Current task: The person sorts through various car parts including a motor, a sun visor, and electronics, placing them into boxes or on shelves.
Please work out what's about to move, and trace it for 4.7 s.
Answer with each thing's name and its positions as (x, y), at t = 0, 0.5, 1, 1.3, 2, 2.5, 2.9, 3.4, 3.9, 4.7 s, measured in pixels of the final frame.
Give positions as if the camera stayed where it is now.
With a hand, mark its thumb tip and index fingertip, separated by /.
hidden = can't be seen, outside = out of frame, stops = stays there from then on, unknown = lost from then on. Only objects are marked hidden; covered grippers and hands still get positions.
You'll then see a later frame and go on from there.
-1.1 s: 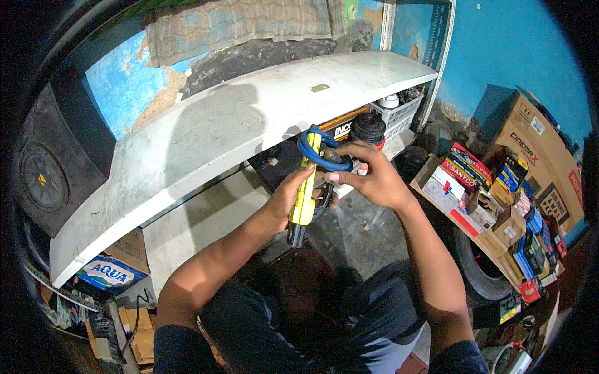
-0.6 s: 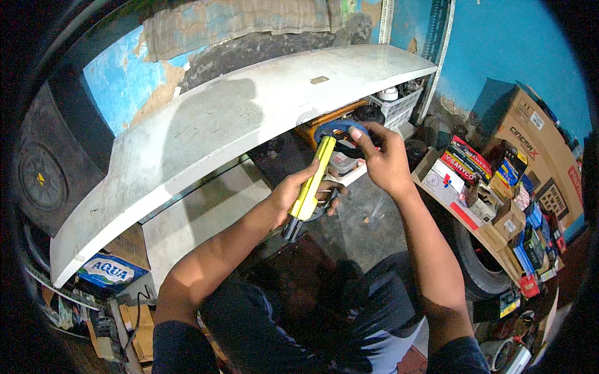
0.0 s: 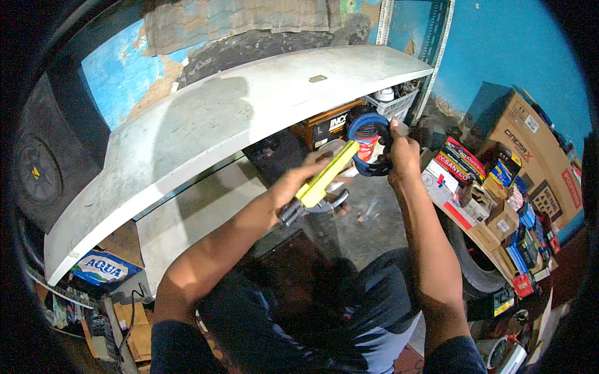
yellow-handled wire stripper pliers: (318, 185) (293, 141) (301, 146) (303, 141) (280, 146) (280, 151) (288, 156) (286, 158) (314, 163) (317, 154)
coiled blue cable with black ends: (371, 145) (340, 171) (328, 186) (320, 192) (310, 179) (306, 186) (309, 201) (308, 196) (326, 207) (332, 192)
left hand: (321, 156)/(344, 158) (317, 148)/(310, 134) (319, 149)/(314, 153) (318, 147)/(315, 152) (282, 118)/(288, 137) (284, 119)/(288, 150) (296, 124)/(299, 153) (295, 130)/(295, 160) (335, 169)/(316, 175) (342, 164)/(324, 153)
right hand: (393, 119)/(382, 132) (364, 146)/(350, 150) (337, 151)/(333, 157) (328, 151)/(323, 159) (330, 151)/(321, 160) (323, 180)/(332, 159) (323, 191)/(332, 178) (324, 186)/(334, 173) (362, 153)/(368, 152) (364, 162)/(364, 154)

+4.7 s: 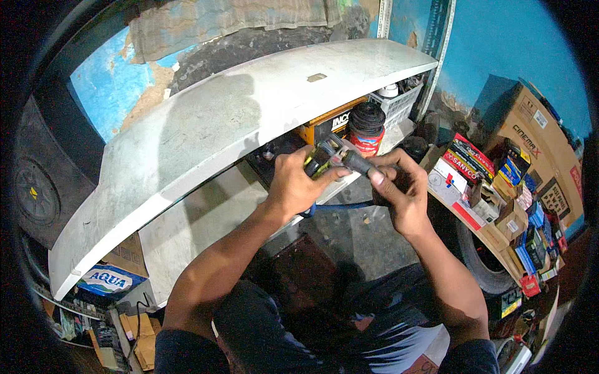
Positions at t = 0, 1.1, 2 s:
yellow-handled wire stripper pliers: (317, 163) (313, 168) (310, 180)
coiled blue cable with black ends: (335, 205) (337, 214) (296, 165)
left hand: (346, 173)/(326, 160) (338, 176)/(321, 167) (320, 189)/(312, 166)
right hand: (370, 173)/(369, 163) (352, 179)/(356, 166) (332, 214)/(331, 177)

